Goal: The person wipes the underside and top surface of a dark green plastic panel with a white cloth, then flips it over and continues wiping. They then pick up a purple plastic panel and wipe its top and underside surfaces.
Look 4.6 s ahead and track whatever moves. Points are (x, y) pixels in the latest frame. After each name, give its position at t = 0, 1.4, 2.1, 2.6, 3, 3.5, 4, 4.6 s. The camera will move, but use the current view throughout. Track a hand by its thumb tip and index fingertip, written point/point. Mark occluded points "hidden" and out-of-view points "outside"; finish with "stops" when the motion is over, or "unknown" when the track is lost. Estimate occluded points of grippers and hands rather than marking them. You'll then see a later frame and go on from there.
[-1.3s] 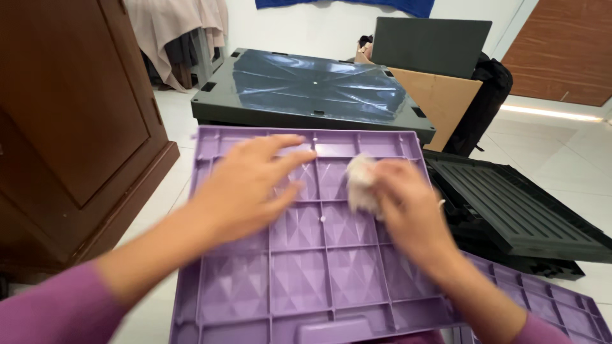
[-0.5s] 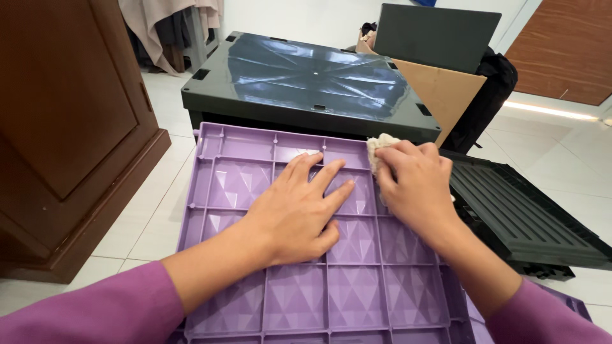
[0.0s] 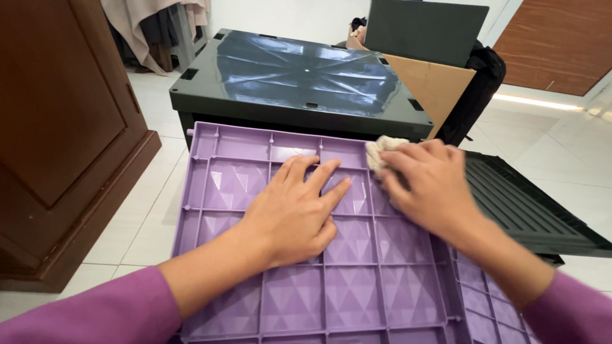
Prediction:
purple plastic panel: (314, 234) (311, 236) (316, 245) (316, 241) (316, 243) (314, 253) (323, 264) (320, 255)
white cloth: (382, 155) (357, 176) (311, 192) (321, 186) (237, 162) (227, 167) (216, 185) (187, 237)
left hand: (329, 223)/(345, 181) (329, 219)/(293, 154) (305, 239)/(250, 185) (304, 239)/(254, 183) (304, 241)/(255, 177) (265, 243)/(213, 205) (224, 257)/(198, 223) (210, 254)/(188, 226)
right hand: (385, 176)/(387, 162) (334, 147)/(330, 144) (294, 164)/(294, 159) (288, 150)/(280, 145) (235, 149)/(231, 138) (246, 177)/(234, 162) (212, 177)/(201, 162) (209, 222)/(198, 214)

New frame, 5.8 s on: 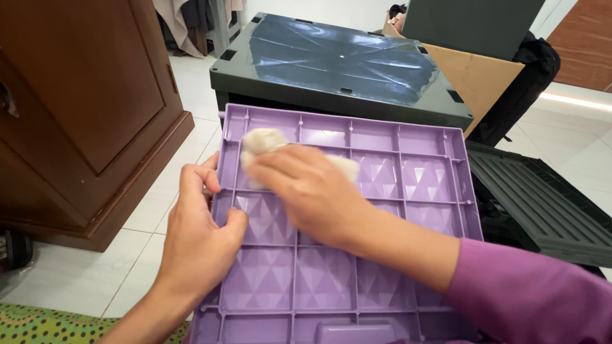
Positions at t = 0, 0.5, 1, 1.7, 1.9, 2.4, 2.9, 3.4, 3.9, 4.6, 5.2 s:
purple plastic panel: (342, 218) (340, 210) (339, 205) stops
white cloth: (268, 150) (315, 148) (316, 137) (319, 141) (315, 142) (331, 149) (317, 163) (313, 157) (364, 162) (370, 158) (371, 155)
left hand: (237, 210)/(214, 192) (239, 200)/(214, 182) (258, 193)/(251, 146) (304, 171)/(294, 115) (303, 171)/(293, 113) (304, 171)/(291, 113) (302, 167)/(294, 110) (302, 168)/(294, 112) (321, 174)/(303, 117) (336, 188)/(309, 125) (336, 186)/(308, 125)
right hand: (281, 189)/(255, 166) (322, 171)/(308, 154) (320, 177)/(303, 149) (324, 168)/(310, 143) (322, 167)/(310, 146) (337, 170)/(333, 153) (323, 170)/(316, 158) (324, 171)/(318, 162) (370, 186)/(366, 168) (372, 169)/(369, 156) (374, 167)/(367, 152)

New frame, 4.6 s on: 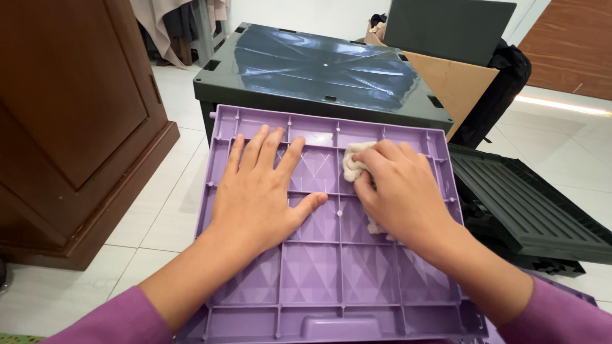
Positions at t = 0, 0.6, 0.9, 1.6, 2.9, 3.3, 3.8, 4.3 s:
purple plastic panel: (328, 216) (328, 214) (327, 214) (324, 212) (322, 207) (325, 202) stops
white cloth: (357, 167) (357, 164) (368, 184) (402, 191) (433, 194) (486, 193) (437, 197) (465, 225)
left hand: (325, 198)/(296, 136) (324, 196)/(295, 136) (323, 195)/(294, 135) (321, 192)/(293, 134) (321, 188)/(289, 132) (320, 184)/(290, 128) stops
right hand: (359, 177)/(356, 165) (361, 176)/(354, 161) (375, 194)/(367, 179) (410, 189)/(405, 177) (432, 169)/(430, 136) (471, 149)/(463, 147) (448, 221)/(444, 190) (464, 186)/(466, 181)

